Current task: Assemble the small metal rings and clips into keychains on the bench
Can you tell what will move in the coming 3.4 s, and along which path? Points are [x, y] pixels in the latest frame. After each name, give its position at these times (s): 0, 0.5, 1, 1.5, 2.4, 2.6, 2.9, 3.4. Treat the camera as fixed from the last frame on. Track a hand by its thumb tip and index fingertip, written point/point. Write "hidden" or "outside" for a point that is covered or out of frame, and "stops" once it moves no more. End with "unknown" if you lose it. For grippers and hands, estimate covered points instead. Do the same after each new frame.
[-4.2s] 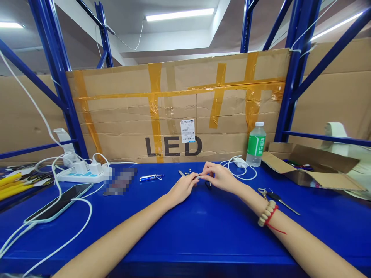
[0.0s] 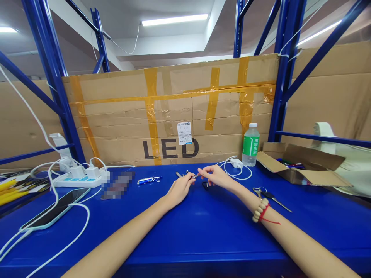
right hand: [196, 171]/[200, 178] [200, 183]/[201, 183] [203, 187]/[203, 188] [198, 171]/[197, 173] [195, 180]/[196, 181] [194, 178]/[196, 176] [197, 179]/[198, 177] [198, 183]/[201, 184]

